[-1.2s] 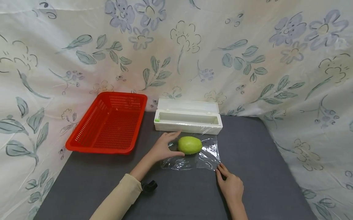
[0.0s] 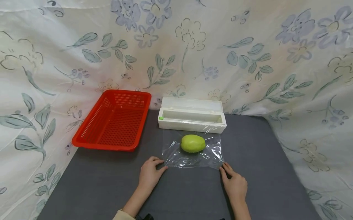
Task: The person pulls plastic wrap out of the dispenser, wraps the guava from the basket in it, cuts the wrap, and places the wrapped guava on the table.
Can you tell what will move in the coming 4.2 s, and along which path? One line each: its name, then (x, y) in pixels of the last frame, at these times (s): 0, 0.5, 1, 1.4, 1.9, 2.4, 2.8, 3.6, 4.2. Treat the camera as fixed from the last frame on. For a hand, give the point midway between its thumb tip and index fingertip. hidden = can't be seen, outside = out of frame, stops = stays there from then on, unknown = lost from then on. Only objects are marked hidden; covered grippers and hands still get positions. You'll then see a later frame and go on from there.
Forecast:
clear plastic wrap: (192, 153) (193, 153) (193, 152) (192, 152) (191, 152) (193, 152) (192, 147) (193, 142) (192, 138)
left hand: (167, 165) (167, 160) (168, 164) (168, 164) (168, 164) (168, 162) (168, 157) (166, 143) (167, 135)
right hand: (224, 167) (223, 169) (225, 170) (224, 170) (222, 170) (225, 167) (226, 158) (224, 142) (222, 135)

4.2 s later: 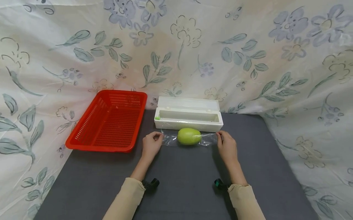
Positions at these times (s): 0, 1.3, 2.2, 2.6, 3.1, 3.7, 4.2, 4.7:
green guava: (189, 136) (189, 136) (189, 136) (189, 136) (183, 133) (182, 132) (184, 134) (180, 134)
left hand: (163, 135) (169, 132) (166, 136) (165, 136) (165, 136) (176, 132) (187, 135) (186, 133)
right hand: (219, 134) (210, 136) (208, 140) (207, 131) (196, 137) (196, 136) (196, 137) (196, 134)

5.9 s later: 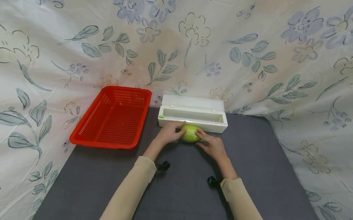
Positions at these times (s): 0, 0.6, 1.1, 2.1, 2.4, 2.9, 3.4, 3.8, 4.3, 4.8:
green guava: (191, 133) (191, 132) (191, 130) (194, 128) stops
clear plastic wrap: (191, 133) (190, 132) (190, 130) (193, 128) (193, 128) stops
left hand: (188, 127) (190, 140) (192, 133) (192, 129) (190, 128) (189, 127) (187, 127) (185, 127) (190, 126) (190, 126)
right hand: (197, 139) (199, 136) (200, 131) (198, 130) (198, 129) (199, 129) stops

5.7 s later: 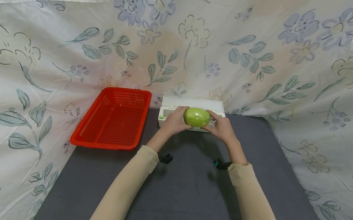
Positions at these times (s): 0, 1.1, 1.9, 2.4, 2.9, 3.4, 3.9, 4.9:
green guava: (197, 117) (198, 97) (201, 87) (203, 82) (204, 78) (205, 76) (204, 80) (196, 128)
clear plastic wrap: (197, 117) (197, 100) (200, 92) (202, 88) (202, 84) (202, 83) (203, 86) (196, 127)
left hand: (192, 118) (193, 98) (197, 88) (199, 83) (199, 78) (200, 76) (199, 81) (191, 129)
right hand: (205, 119) (205, 100) (208, 90) (211, 85) (211, 80) (213, 78) (213, 83) (206, 132)

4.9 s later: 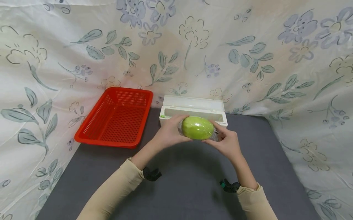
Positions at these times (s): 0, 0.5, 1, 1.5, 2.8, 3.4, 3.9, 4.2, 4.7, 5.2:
green guava: (197, 128) (195, 144) (192, 145) (192, 143) (192, 138) (194, 134) stops
clear plastic wrap: (197, 126) (195, 140) (193, 141) (193, 140) (192, 137) (193, 133) stops
left hand: (192, 129) (190, 144) (188, 146) (189, 145) (189, 138) (191, 134) (189, 133) stops
right hand: (207, 131) (203, 147) (200, 148) (201, 145) (199, 140) (201, 134) stops

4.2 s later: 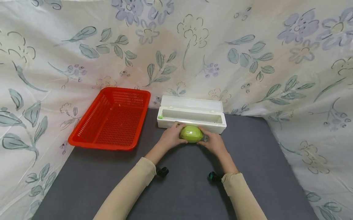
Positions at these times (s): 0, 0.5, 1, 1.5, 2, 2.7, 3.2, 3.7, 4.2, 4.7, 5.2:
left hand: (188, 134) (187, 134) (187, 134) (188, 137) (182, 132) (161, 116) stops
right hand: (200, 136) (201, 136) (201, 136) (201, 138) (200, 138) (197, 133) (185, 121) (163, 113) (160, 116) stops

